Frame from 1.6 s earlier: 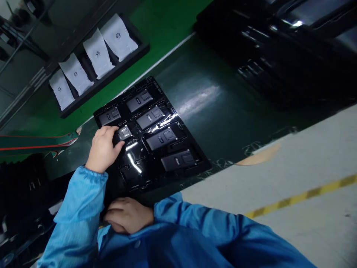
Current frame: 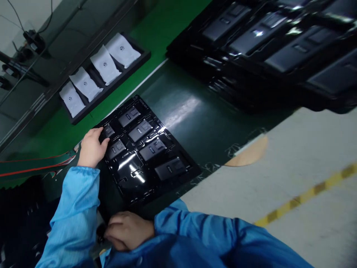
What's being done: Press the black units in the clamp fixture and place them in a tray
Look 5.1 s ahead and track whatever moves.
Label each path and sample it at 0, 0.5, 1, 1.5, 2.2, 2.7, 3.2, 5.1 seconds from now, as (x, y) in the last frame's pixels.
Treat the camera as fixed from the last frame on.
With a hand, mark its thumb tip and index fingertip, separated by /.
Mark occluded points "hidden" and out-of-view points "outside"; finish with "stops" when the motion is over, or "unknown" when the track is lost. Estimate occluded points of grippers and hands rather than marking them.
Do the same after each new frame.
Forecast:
left hand: (107, 138)/(104, 128) (131, 128)/(130, 120) (141, 136)/(138, 125) (141, 137)/(137, 125) (129, 124)/(126, 114) (122, 113)/(122, 109) (142, 136)/(140, 125) (166, 176)/(169, 166)

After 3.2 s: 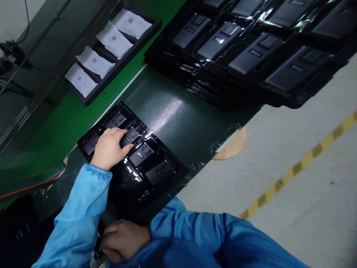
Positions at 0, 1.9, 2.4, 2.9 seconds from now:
left hand: (130, 142)/(127, 131) (155, 180)/(157, 170) (154, 175)/(154, 166) (153, 177)/(154, 169)

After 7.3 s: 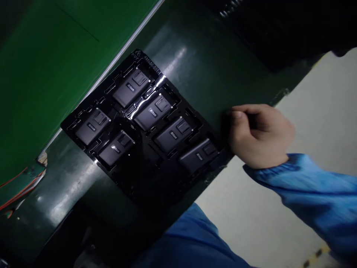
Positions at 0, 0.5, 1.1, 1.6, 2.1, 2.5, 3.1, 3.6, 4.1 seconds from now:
right hand: (234, 113)/(228, 111) (226, 114)/(227, 118) (224, 113)/(227, 121) (222, 115)/(223, 123) (220, 116)/(223, 125) (222, 118)/(225, 127) (222, 118)/(222, 126) (220, 119)/(222, 128) (219, 119)/(218, 126)

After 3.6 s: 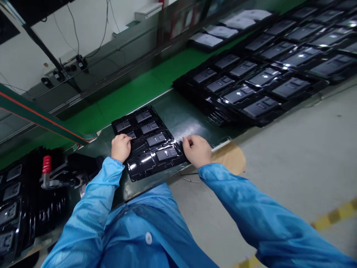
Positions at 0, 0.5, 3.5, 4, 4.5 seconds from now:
left hand: (129, 142)/(132, 140) (133, 176)/(136, 174) outside outside (5, 243)/(15, 223)

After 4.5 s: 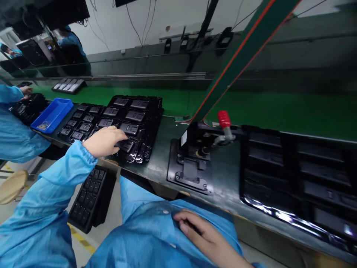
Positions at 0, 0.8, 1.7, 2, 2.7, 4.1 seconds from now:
black rectangular unit: (125, 145) (125, 143) (184, 176) (188, 176) (186, 172) (187, 169)
left hand: (117, 146)/(127, 139) (128, 149)/(133, 138) (188, 182)/(183, 173) (194, 178)/(187, 168) (186, 182)/(188, 165) (180, 188)/(185, 178)
right hand: (177, 221)/(172, 220) (186, 221)/(179, 220) (192, 204)/(188, 182) (196, 192)/(192, 174) (193, 186)/(193, 168) (208, 111)/(212, 111)

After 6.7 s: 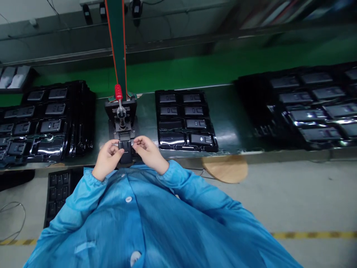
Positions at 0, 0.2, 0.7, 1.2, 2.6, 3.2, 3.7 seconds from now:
black rectangular unit: (126, 151) (127, 156) (141, 164) (175, 122) (163, 124) stops
black rectangular unit: (17, 148) (17, 148) hidden hidden (22, 149) (18, 145) (24, 141)
left hand: (125, 149)/(120, 142) (126, 154)/(122, 146) (140, 157)/(138, 148) (135, 157)/(134, 152) (23, 155)/(30, 138) (20, 152)/(25, 135) (31, 148)/(30, 131)
right hand: (133, 145)/(133, 142) (130, 147)/(131, 145) (140, 155)/(140, 154) (181, 118)/(180, 121) unknown

